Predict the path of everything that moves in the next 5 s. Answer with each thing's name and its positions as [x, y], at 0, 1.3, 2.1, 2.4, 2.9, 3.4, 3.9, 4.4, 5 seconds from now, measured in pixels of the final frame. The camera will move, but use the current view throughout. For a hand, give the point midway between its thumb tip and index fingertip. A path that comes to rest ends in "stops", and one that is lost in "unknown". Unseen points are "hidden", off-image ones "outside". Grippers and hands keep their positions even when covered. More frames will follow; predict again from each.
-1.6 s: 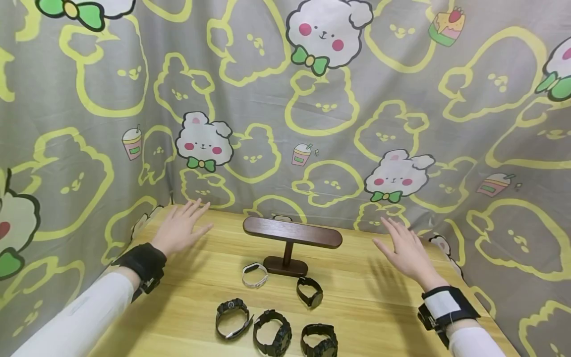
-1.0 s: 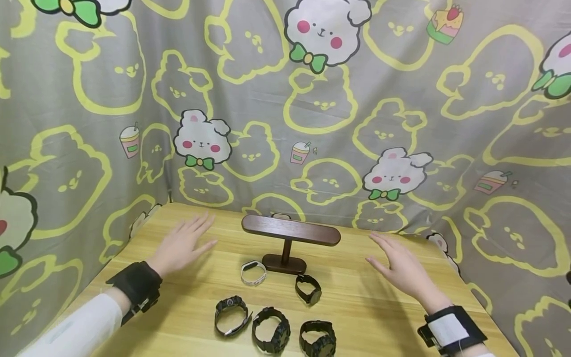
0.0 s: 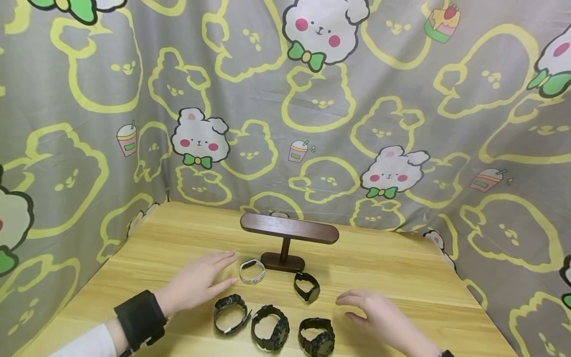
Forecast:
chunky black sports watch: [317, 337] [317, 336] [313, 325] [308, 320] [299, 314] [296, 311] [296, 306] [295, 299] [295, 296]
left hand: [244, 268] [258, 289] [274, 290] [283, 292] [295, 300] [297, 295] [300, 290] [300, 283] [297, 281]
right hand: [347, 311] [340, 342] [330, 337] [324, 332] [316, 327] [311, 325] [309, 324] [305, 319] [304, 316]

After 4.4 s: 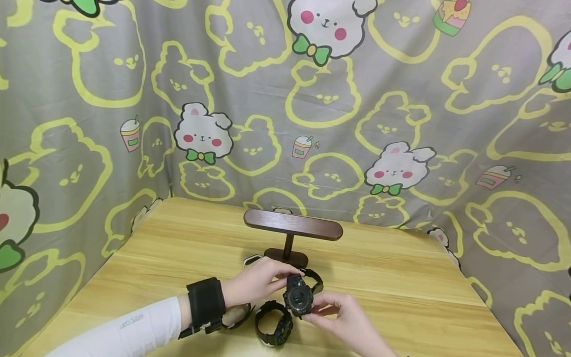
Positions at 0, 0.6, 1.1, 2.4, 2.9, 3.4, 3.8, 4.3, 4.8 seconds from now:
chunky black sports watch: [299, 296] [298, 292] [299, 285] [303, 280] [303, 280] [311, 280] [322, 275] [340, 267] [352, 259]
left hand: [304, 280] [301, 278] [298, 271] [300, 269] [300, 270] [306, 270] [295, 262] [274, 237] [261, 219]
right hand: [309, 316] [308, 313] [312, 298] [312, 289] [311, 288] [320, 288] [332, 284] [351, 276] [362, 265]

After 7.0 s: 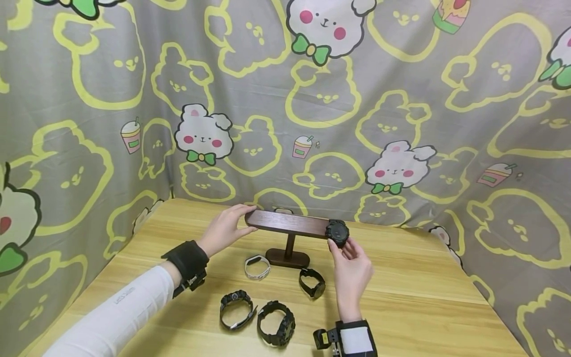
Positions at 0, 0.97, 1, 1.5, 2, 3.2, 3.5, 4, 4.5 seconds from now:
chunky black sports watch: [337, 233] [322, 230] [321, 230] [310, 228] [304, 227] stops
right hand: [345, 238] [329, 236] [329, 236] [318, 235] [311, 234] [309, 235] [310, 236] [314, 239] [322, 247]

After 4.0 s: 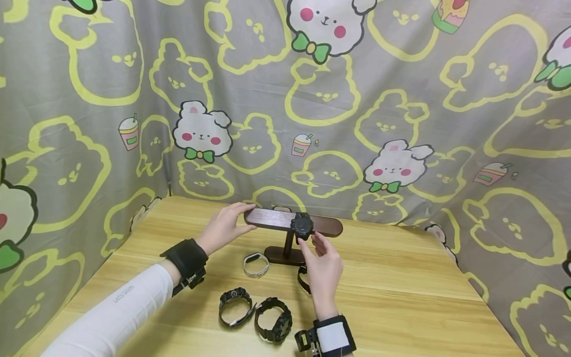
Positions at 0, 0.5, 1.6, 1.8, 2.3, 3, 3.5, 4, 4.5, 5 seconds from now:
black sports watch with silver buckle: [236, 307] [236, 307] [236, 307] [236, 307] [236, 307] [236, 307] [236, 306] [235, 308] [235, 305] [245, 293]
left hand: [260, 217] [261, 217] [250, 236] [249, 248] [241, 277] [233, 298] [232, 301] [232, 303] [233, 295] [242, 286]
right hand: [313, 237] [321, 245] [325, 263] [325, 267] [322, 273] [316, 280] [314, 282] [311, 283] [305, 285] [282, 288]

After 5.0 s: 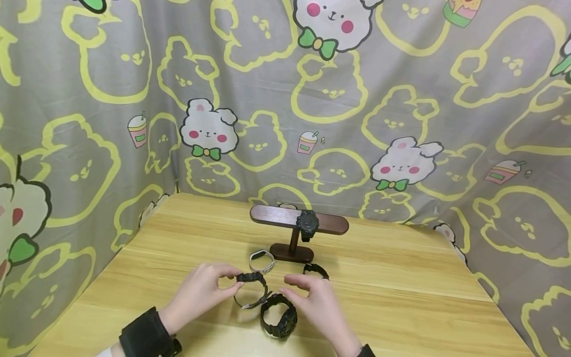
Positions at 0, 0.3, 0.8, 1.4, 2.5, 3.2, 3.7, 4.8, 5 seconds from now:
black sports watch with silver buckle: [251, 290] [259, 288] [261, 288] [264, 283] [270, 272] [265, 269] [260, 264] [256, 258] [255, 256]
left hand: [247, 282] [255, 279] [258, 281] [263, 279] [263, 278] [265, 276] [259, 274] [253, 268] [251, 266]
right hand: [287, 285] [280, 284] [278, 286] [281, 284] [291, 266] [283, 259] [280, 255] [283, 252] [293, 249]

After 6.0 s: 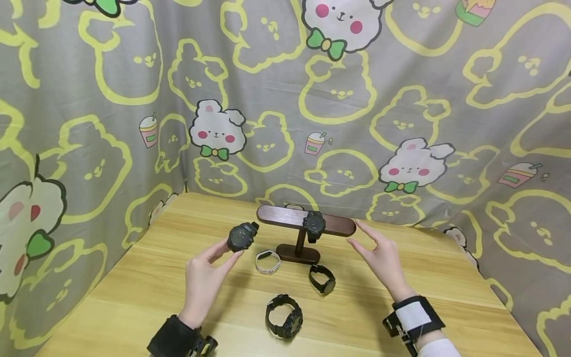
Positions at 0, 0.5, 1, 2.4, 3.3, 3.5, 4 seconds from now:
black sports watch with silver buckle: [242, 236] [240, 234] [239, 227] [249, 213] [263, 213] [268, 214] [271, 214]
left hand: [242, 248] [241, 245] [242, 237] [252, 221] [267, 222] [271, 222] [275, 223]

